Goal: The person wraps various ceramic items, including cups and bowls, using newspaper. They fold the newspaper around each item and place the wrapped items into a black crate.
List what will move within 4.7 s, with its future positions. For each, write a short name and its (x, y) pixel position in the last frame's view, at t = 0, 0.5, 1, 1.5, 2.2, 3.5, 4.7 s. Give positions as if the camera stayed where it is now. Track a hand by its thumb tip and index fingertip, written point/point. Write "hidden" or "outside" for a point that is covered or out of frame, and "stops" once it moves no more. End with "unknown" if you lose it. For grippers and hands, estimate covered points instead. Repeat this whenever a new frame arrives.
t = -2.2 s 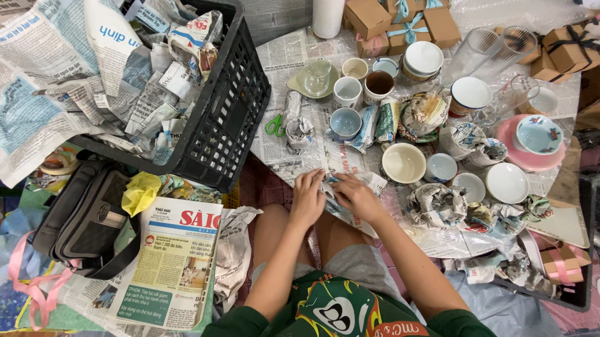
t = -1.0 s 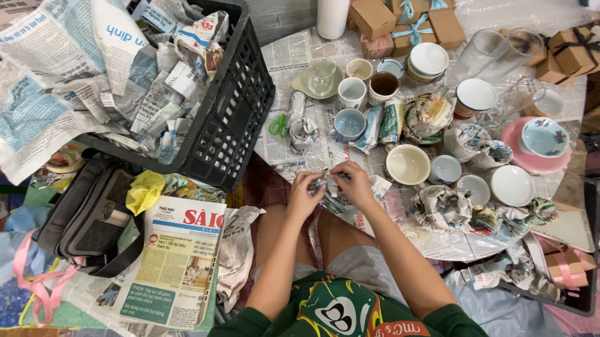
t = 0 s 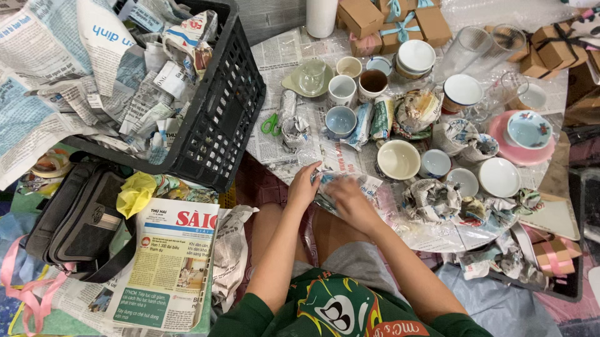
small newspaper-wrapped bundle with blue print: (327, 187) (338, 188) (336, 185) (334, 190) (339, 190) (335, 190) (334, 189)
left hand: (321, 177)/(320, 161) (324, 181)/(322, 162) (323, 180)/(319, 163) (329, 188)/(334, 182) (336, 191)/(336, 185) (336, 189)/(334, 185) (327, 200)/(332, 183)
right hand: (340, 203)/(331, 187) (366, 197)/(378, 188) (349, 195)/(351, 193) (342, 205)/(340, 191) (355, 202)/(355, 198) (344, 194)/(353, 187) (338, 203)/(339, 187)

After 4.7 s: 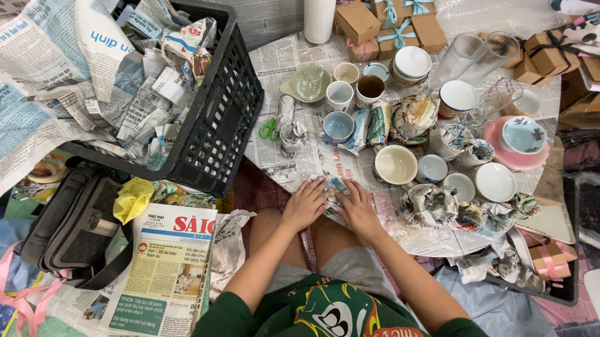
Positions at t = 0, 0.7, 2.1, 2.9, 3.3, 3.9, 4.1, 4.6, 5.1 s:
small newspaper-wrapped bundle with blue print: (333, 194) (332, 192) (327, 195) (323, 194) (329, 192) (332, 188) (338, 191) (367, 199) (369, 198)
left hand: (326, 205)/(331, 188) (325, 208)/(328, 192) (323, 195)/(324, 188) (320, 189)/(318, 168) (322, 187)/(317, 169) (334, 189)/(322, 173) (340, 189)/(328, 179) (362, 194)/(353, 183) (362, 194)/(351, 179)
right hand: (337, 208)/(338, 192) (339, 211)/(334, 200) (333, 199)/(333, 190) (328, 196)/(329, 191) (328, 193)/(335, 179) (347, 179)/(346, 179) (361, 177)/(352, 180) (377, 209)/(380, 200) (376, 215)/(384, 205)

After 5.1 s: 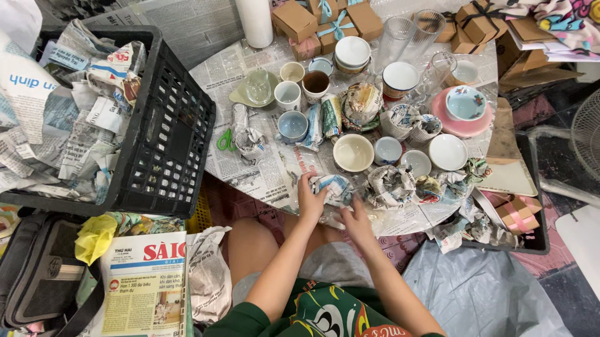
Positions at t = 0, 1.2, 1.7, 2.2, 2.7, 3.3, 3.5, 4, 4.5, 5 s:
small newspaper-wrapped bundle with blue print: (334, 190) (334, 189) (347, 149) (352, 155) stops
wide cream mug with dark blue pattern: (353, 154) (339, 166) (397, 135) (408, 137) (402, 143) (400, 148) (401, 147) (390, 145) (369, 149) (368, 148)
left hand: (328, 187)/(314, 175) (333, 207)/(330, 177) (357, 164)/(333, 143) (343, 174)/(344, 161) (339, 168)/(342, 158) (345, 173)/(351, 154) (356, 170)/(351, 155) (349, 165)/(351, 155) (346, 163)/(341, 141) (355, 160)/(351, 152)
right hand: (342, 205)/(350, 194) (351, 167)/(353, 158) (419, 149)/(421, 141) (427, 155)/(429, 146) (421, 158)/(423, 150) (419, 161)/(420, 154) (420, 162)/(421, 154) (409, 159)/(409, 152) (385, 163)/(386, 155) (383, 163)/(384, 155)

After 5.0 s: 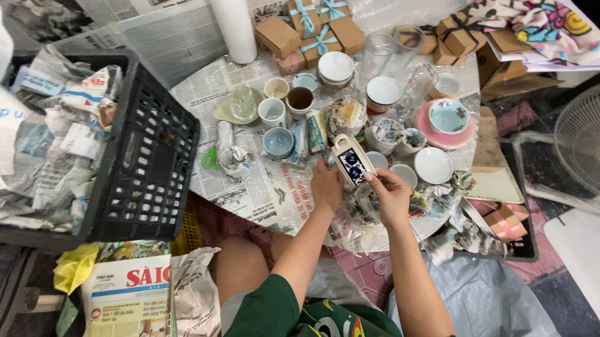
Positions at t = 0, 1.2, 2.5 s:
wide cream mug with dark blue pattern: (353, 163) (294, 191) hidden
crumpled newspaper with red and blue masthead: (92, 95) (92, 95) (96, 120)
left hand: (342, 173)/(338, 165) (277, 209)/(273, 198) (127, 162)/(104, 139)
right hand: (369, 178)/(370, 169) (300, 215)/(299, 205) (125, 141)/(120, 114)

